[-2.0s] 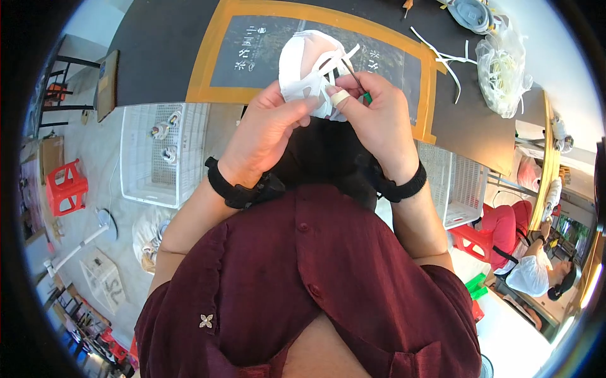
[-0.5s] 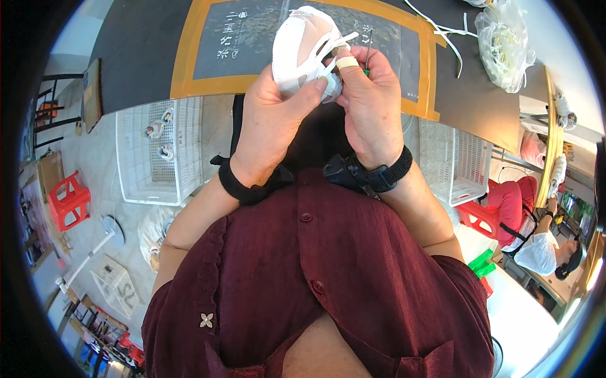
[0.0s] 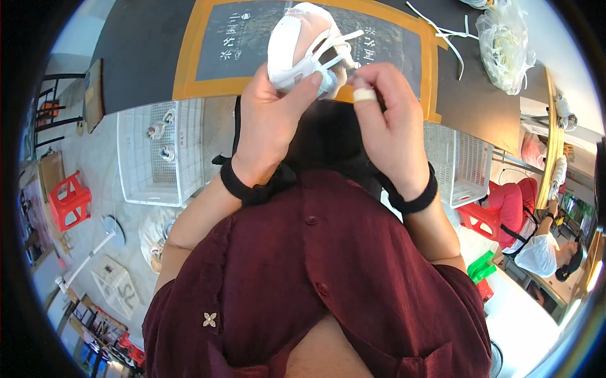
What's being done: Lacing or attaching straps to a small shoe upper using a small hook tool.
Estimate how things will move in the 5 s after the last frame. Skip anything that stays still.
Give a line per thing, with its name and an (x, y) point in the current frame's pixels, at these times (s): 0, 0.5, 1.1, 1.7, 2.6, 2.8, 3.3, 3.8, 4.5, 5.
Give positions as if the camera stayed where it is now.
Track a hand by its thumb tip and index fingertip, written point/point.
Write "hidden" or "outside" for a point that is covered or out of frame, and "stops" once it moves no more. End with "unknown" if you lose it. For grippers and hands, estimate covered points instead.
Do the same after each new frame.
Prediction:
small white and pink shoe upper: (306, 49) (312, 47) (315, 44) (319, 42) (315, 31) (350, 72) (337, 72) (336, 73) (320, 52) (326, 101)
green-handled hook tool: (365, 85) (342, 88) (324, 68) (362, 70) (469, 91) (379, 44) (362, 76) (376, 62) hidden hidden
white shoelace: (331, 47) (336, 47) (332, 44) (335, 41) (340, 36) (340, 42) (341, 54) (342, 64) (334, 48) (337, 91)
left hand: (316, 75)/(308, 56) (319, 74)/(312, 57) (311, 70)/(311, 61) (311, 70)/(311, 63) (298, 53)/(300, 46) (318, 93)/(334, 83) (310, 101)/(327, 90) (314, 104)/(327, 97) (287, 61)/(299, 49) (279, 71)/(299, 70)
right hand: (363, 85)/(365, 76) (352, 102)/(344, 86) (336, 83)/(329, 69) (326, 80)/(324, 69) (425, 76)/(427, 71) (360, 42)/(345, 23) (353, 84)/(349, 77) (351, 63)/(348, 61) (436, 61)/(425, 50) (378, 67)/(364, 66)

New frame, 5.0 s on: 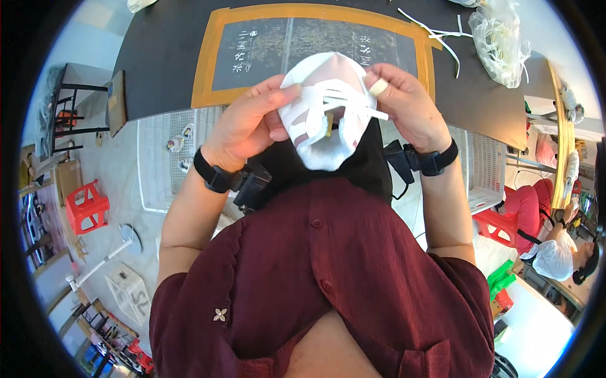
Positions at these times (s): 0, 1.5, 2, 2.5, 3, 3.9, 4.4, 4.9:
small white and pink shoe upper: (327, 107) (297, 113) (299, 125) (294, 117) (285, 56) (286, 79) (289, 91) (282, 87)
green-handled hook tool: hidden (336, 115) (337, 122) (352, 109) (347, 99) (338, 82) (351, 82) (327, 83)
white shoelace: (336, 97) (306, 112) (311, 121) (313, 105) (311, 40) (296, 87) (312, 89) (303, 91)
left hand: (282, 81)/(301, 79) (289, 120)/(299, 104) (300, 128)/(308, 116) (289, 113)/(302, 105) (190, 84)/(262, 40) (270, 81)/(294, 71) (277, 97)/(293, 86) (289, 98)/(289, 77)
right hand: (372, 73)/(360, 74) (314, 123)/(325, 111) (321, 136)/(329, 126) (335, 115)/(334, 108) (341, 39)/(317, 30) (313, 89)/(308, 71) (320, 94)/(323, 85) (304, 94)/(308, 88)

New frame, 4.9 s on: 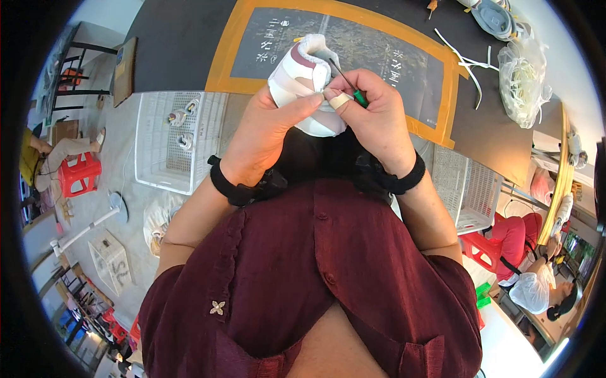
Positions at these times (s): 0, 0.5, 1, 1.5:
right hand: (329, 96)/(333, 91) (326, 97)/(332, 96) (322, 95)/(330, 95) (341, 82)/(342, 78)

